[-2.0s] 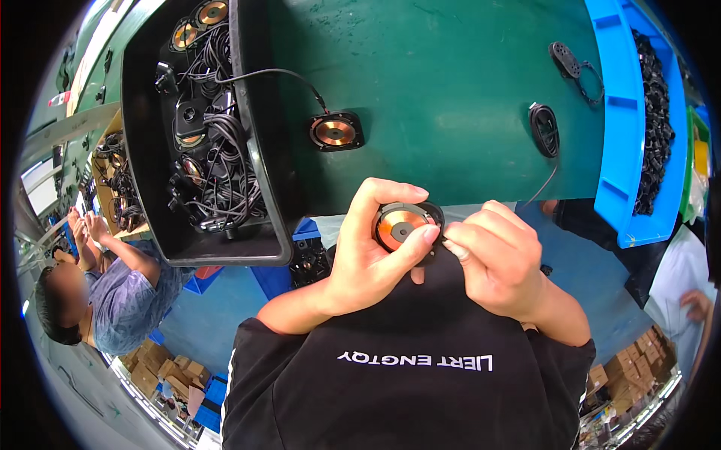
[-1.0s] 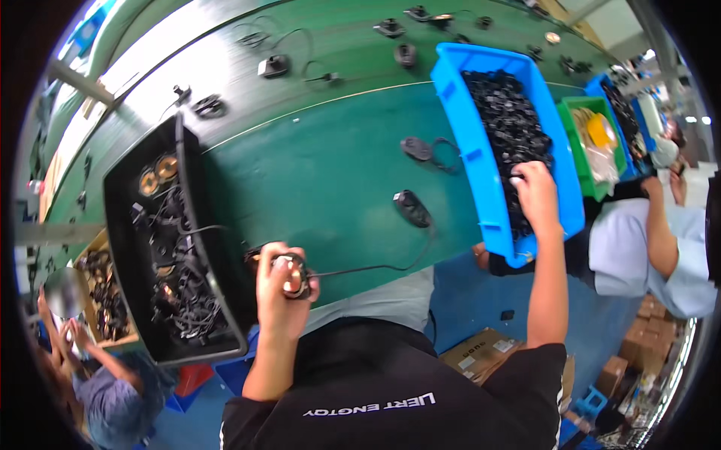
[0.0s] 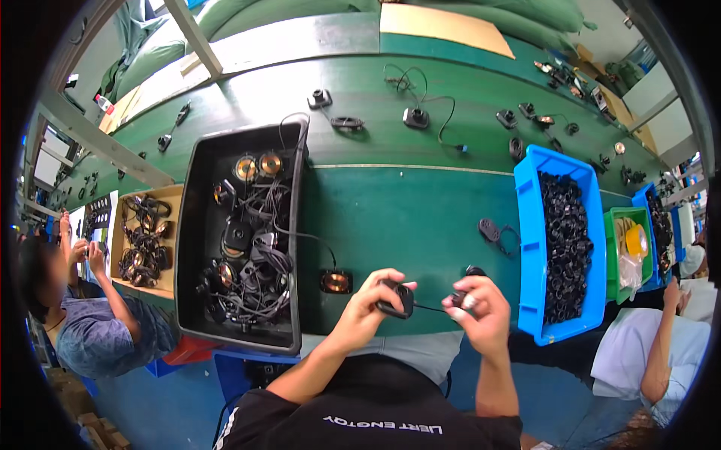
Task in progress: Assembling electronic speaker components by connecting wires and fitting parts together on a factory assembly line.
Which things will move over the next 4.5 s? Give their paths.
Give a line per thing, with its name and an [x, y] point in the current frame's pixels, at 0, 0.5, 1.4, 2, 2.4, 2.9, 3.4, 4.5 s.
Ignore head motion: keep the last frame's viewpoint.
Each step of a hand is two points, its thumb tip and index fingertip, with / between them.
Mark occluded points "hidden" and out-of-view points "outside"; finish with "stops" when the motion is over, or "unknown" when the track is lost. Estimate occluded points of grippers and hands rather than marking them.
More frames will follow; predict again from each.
black copper-coil unit with cable: [395, 299] [388, 294] [407, 296] [409, 315] [393, 298] [405, 297] [398, 292] [364, 103]
black copper-coil unit with cable: [336, 281] [336, 281] [336, 281] [336, 281] [336, 281] [336, 281] [336, 281] [339, 313]
black plastic ring nut: [460, 299] [423, 299] hidden hidden [404, 303] [410, 305] [406, 300] hidden
left hand: [404, 310]/[402, 304] [394, 294]/[403, 261] [419, 289]/[424, 261] [421, 292]/[437, 274] [397, 296]/[415, 270] [402, 296]/[419, 273] [400, 291]/[409, 263] [355, 308]/[345, 288]
right hand: [454, 313]/[470, 305] [419, 315]/[419, 285] [431, 286]/[424, 273] [428, 306]/[429, 296] [400, 317]/[413, 297] [414, 318]/[418, 298] [408, 329]/[414, 287] [385, 95]/[381, 62]

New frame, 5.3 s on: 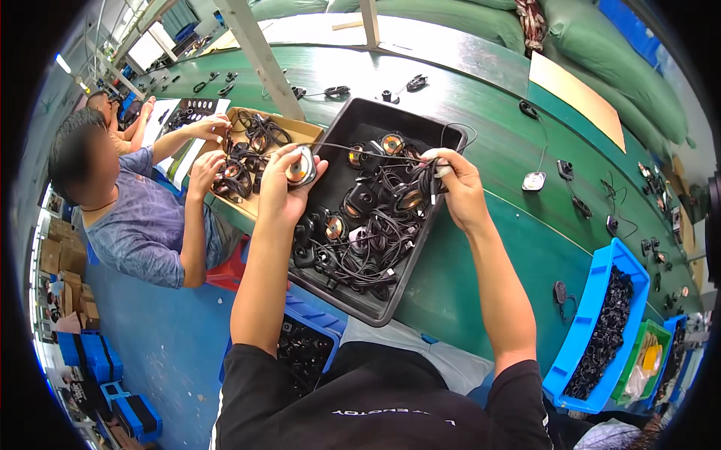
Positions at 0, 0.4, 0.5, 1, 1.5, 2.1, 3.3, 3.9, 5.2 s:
black copper-coil unit with cable: [299, 168] [289, 181] [286, 189] [420, 257] [410, 250] hidden [514, 281] [428, 315] [423, 301]
black copper-coil unit with cable: hidden hidden hidden hidden hidden [316, 85] [468, 249] stops
left hand: [298, 152]/[298, 144] [289, 165]/[291, 151] [290, 177]/[294, 162] [378, 244]/[394, 227] [388, 217]/[397, 207] [358, 36]/[362, 44] [504, 295]/[520, 282] [431, 326]/[442, 297] [482, 329]/[495, 325]
right hand: [429, 172]/[422, 161] [417, 189]/[402, 178] [414, 201]/[399, 186] [538, 254]/[542, 243] [561, 259]/[565, 257] [634, 340]/[635, 336] [542, 334]/[546, 322] [533, 332]/[539, 314] [506, 330]/[525, 311]

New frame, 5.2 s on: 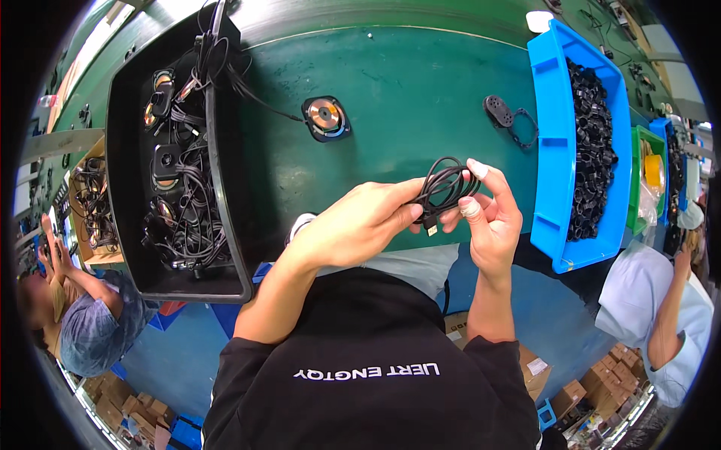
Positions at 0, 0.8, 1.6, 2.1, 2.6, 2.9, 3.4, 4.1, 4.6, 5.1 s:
black copper-coil unit with cable: [302, 228] [303, 240] [307, 240] [346, 225] [381, 226] [411, 225] [357, 238] [353, 243] [359, 251] [360, 255]
left hand: [415, 219]/[436, 202] [413, 230]/[436, 200] [416, 247]/[433, 212] [330, 241]/[314, 200] [377, 240]/[363, 191] [388, 238]/[378, 192] [371, 249]/[372, 225] [374, 238]/[360, 234] [382, 244]/[363, 247] [389, 254]/[369, 251]
right hand: [457, 202]/[473, 163] [458, 213]/[463, 190] [442, 223]/[450, 199] [484, 159]/[488, 142] [397, 238]/[396, 213] [412, 238]/[416, 206] [420, 225]/[410, 217] [402, 248]/[397, 243] [402, 256]/[400, 249] [401, 264]/[403, 264]

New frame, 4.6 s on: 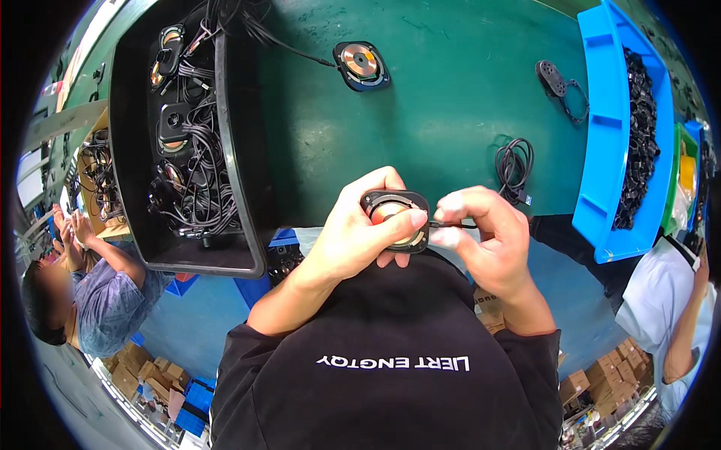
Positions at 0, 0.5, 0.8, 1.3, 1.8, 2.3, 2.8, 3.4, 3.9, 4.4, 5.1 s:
black copper-coil unit with cable: [395, 220] [396, 226] [397, 223] [392, 221] [404, 196] [415, 179] [419, 168] [424, 182] [387, 209] [398, 218] [372, 170]
left hand: [424, 214]/[400, 216] [431, 226]/[408, 221] [422, 227]/[403, 215] [417, 222]/[395, 199] [422, 197]/[407, 184] [428, 178]/[409, 173] [437, 171]/[420, 175] [442, 196]/[418, 187] [408, 212]/[391, 178] [420, 221]/[401, 184] [363, 155]/[384, 110]
right hand: [443, 229]/[443, 221] [441, 238]/[443, 238] [434, 242]/[438, 242] [442, 227]/[440, 229] [454, 214]/[441, 205] [456, 191]/[449, 186] [440, 119]/[429, 117] [456, 203]/[446, 197] [444, 211]/[437, 203] [452, 225]/[450, 220] [629, 154]/[633, 141]

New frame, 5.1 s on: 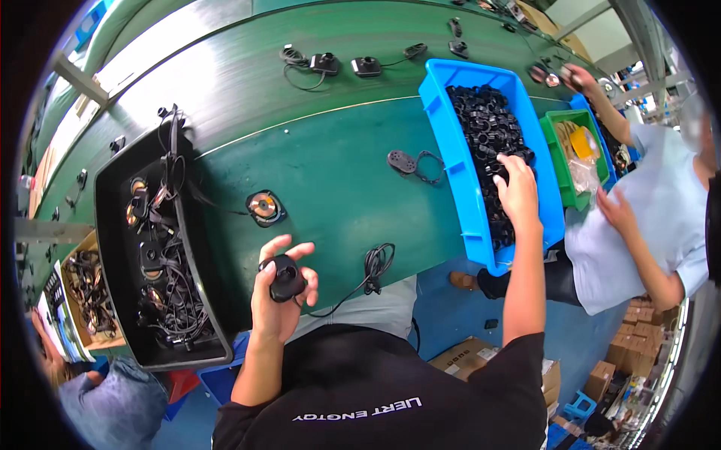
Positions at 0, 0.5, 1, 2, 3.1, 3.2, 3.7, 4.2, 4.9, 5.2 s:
black copper-coil unit with cable: [284, 278] [227, 270] [275, 276] [284, 274] [298, 278] [300, 280] [301, 274] [315, 253] [346, 213] [251, 73]
black plastic ring nut: hidden [525, 167] [318, 268] [311, 270] [319, 273] [321, 276] [323, 273] [334, 251] hidden hidden
left hand: [274, 269]/[283, 237] [229, 263]/[231, 228] [275, 263]/[297, 226] [283, 262]/[303, 228] [295, 264]/[317, 235] [296, 262]/[320, 237] [305, 263]/[316, 235] [337, 261]/[325, 223] [369, 224]/[342, 177] [276, 65]/[242, 67]
right hand: [501, 175]/[499, 162] [516, 179]/[521, 158] [331, 278]/[314, 262] [329, 275]/[320, 246] [325, 290]/[319, 281] [326, 291]/[319, 283] [348, 292]/[337, 255] [367, 264]/[356, 225] [378, 231]/[378, 202] [400, 196]/[401, 177]

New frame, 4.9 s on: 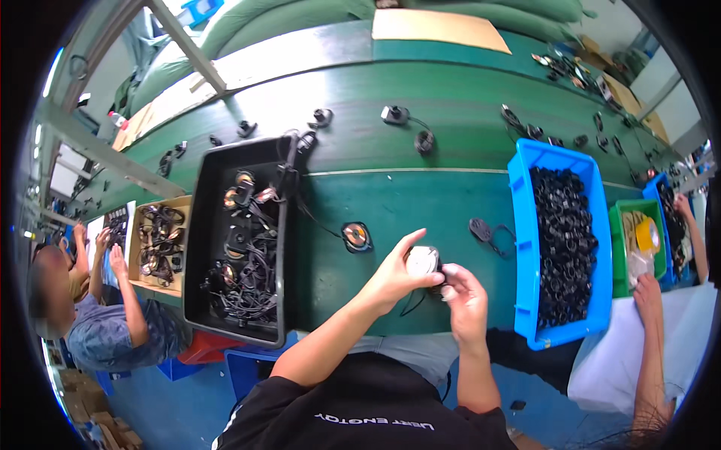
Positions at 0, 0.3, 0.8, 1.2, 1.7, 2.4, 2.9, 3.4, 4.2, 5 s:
black copper-coil unit with cable: [422, 262] [367, 119] [339, 111] stops
black copper-coil unit with cable: [356, 236] [356, 236] [356, 236] [342, 214] [358, 238] [324, 207] [330, 218] [395, 205] [422, 275] [397, 293]
black copper-coil unit with cable: [266, 195] [266, 195] [265, 198] hidden hidden hidden [263, 237] [260, 241] hidden hidden
left hand: [438, 276]/[426, 231] [388, 116]/[357, 107] [257, 199]/[269, 172] [268, 205]/[273, 177] [269, 202]/[281, 189] [206, 201]/[208, 195] [253, 236]/[253, 220] [246, 242]/[250, 232] [305, 356]/[300, 301] [338, 273]/[347, 269]
right hand: [444, 285]/[451, 260] [470, 259]/[475, 243] [341, 257]/[342, 229] [348, 189]/[341, 176] [362, 202]/[354, 191] [328, 154]/[324, 135] [365, 166]/[357, 124] [430, 141]/[428, 117] [434, 246]/[420, 234] [367, 276]/[356, 267]

